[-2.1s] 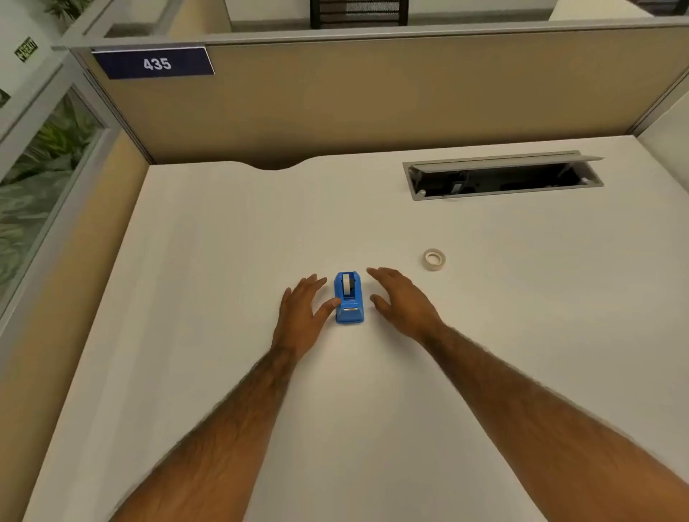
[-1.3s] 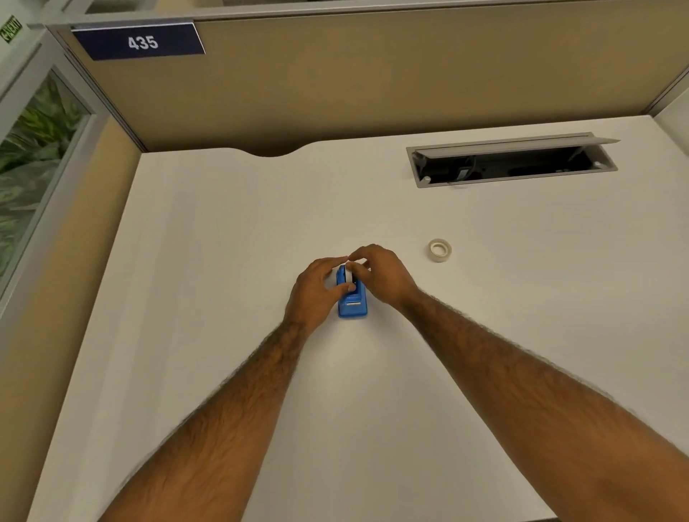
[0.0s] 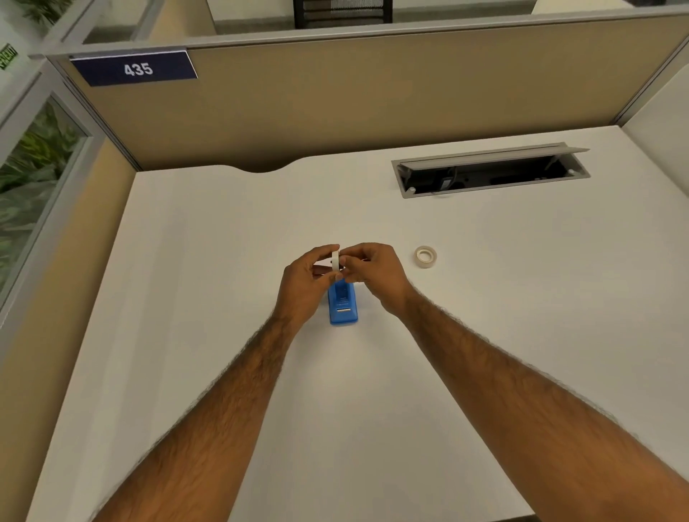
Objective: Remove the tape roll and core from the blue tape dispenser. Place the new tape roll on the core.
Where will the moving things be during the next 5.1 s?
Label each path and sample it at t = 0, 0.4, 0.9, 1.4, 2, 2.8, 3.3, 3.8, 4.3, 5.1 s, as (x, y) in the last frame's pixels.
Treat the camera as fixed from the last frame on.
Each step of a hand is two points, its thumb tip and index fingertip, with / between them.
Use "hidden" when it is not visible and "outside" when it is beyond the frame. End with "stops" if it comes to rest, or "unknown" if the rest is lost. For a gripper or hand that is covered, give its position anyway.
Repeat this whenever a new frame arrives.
thin white tape roll: (336, 260) (332, 255) (329, 237) (337, 228) stops
beige tape roll: (424, 256) (424, 256) (424, 256) (424, 256) (424, 256) (424, 256) (419, 252) (408, 259) (347, 250) (337, 253)
small black dispenser core: hidden hidden (345, 248) (349, 258) (343, 256) (336, 265) (322, 262) (321, 259) (329, 252) (331, 255)
left hand: (340, 273)/(335, 247) (334, 266)/(331, 241) (336, 245)/(326, 223) (345, 235)/(335, 219) (326, 231)/(323, 232) (332, 266)/(334, 268) (317, 262)/(320, 262) (316, 259)/(318, 259) (323, 255)/(325, 250) (331, 255)/(332, 245)
right hand: (344, 259)/(340, 258) (335, 260)/(336, 254) (350, 249)/(350, 248) (356, 258)/(354, 256) (349, 259)/(346, 256) (349, 256)/(350, 254) (418, 267)/(420, 245) (403, 265)/(402, 249) (346, 263)/(342, 235) (334, 257)/(331, 233)

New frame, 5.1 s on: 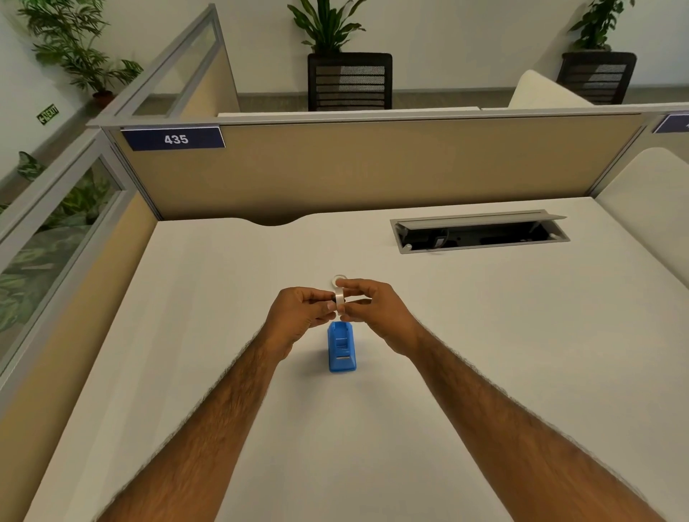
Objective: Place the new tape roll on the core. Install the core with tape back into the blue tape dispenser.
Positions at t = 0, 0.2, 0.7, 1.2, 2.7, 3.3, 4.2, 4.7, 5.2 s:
beige tape roll: (339, 302) (338, 303) (338, 307) (339, 324) (340, 330) stops
small black dispenser core: (334, 305) (334, 308) (334, 316) (334, 324) hidden hidden hidden hidden hidden
left hand: (334, 304)/(335, 295) (333, 306)/(334, 297) (333, 313)/(334, 306) (329, 324)/(331, 317) (339, 338)/(328, 323) (346, 340)/(337, 321) stops
right hand: (337, 306)/(335, 284) (337, 309)/(334, 285) (338, 321)/(333, 294) (339, 336)/(337, 311) (336, 345)/(339, 321) (343, 328)/(344, 312) (342, 331)/(344, 322) (342, 330)/(348, 325) (342, 320)/(347, 321)

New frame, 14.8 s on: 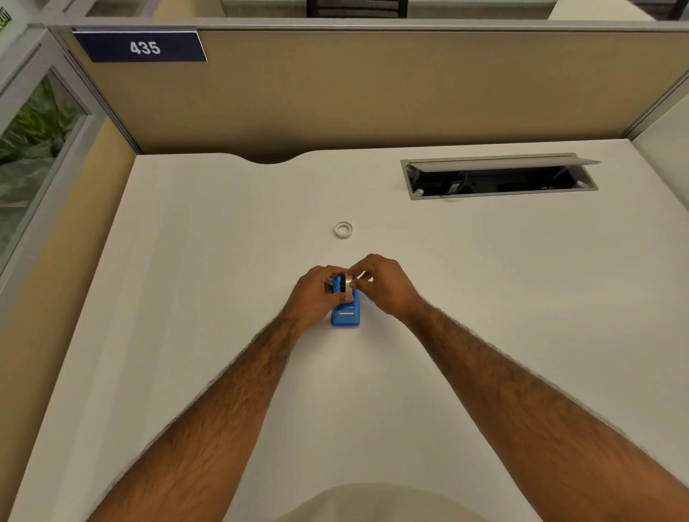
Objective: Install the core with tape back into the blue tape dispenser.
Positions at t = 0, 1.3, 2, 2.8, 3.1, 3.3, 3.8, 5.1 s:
right hand: (354, 281)/(350, 275) (372, 278)/(364, 277) (350, 276)/(346, 276) (351, 275)/(347, 278) (352, 276)/(348, 279) (360, 268)/(358, 276) (365, 277)/(370, 286) (353, 284)/(349, 279)

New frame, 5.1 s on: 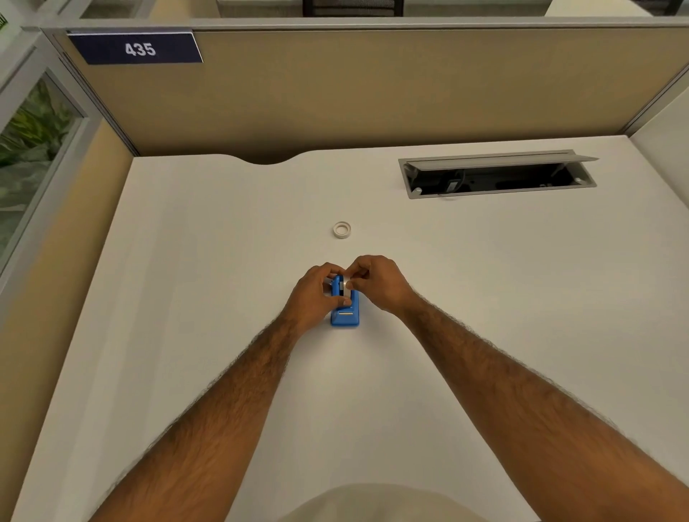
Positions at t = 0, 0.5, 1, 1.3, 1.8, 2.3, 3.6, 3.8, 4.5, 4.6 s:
right hand: (352, 283)/(348, 279) (351, 276)/(348, 278) (348, 274)/(351, 280) (350, 279)/(351, 282) (350, 270)/(352, 279) (349, 278)/(351, 283) (350, 277)/(349, 279) (349, 274)/(350, 279) (372, 299)/(378, 307) (366, 297)/(374, 311)

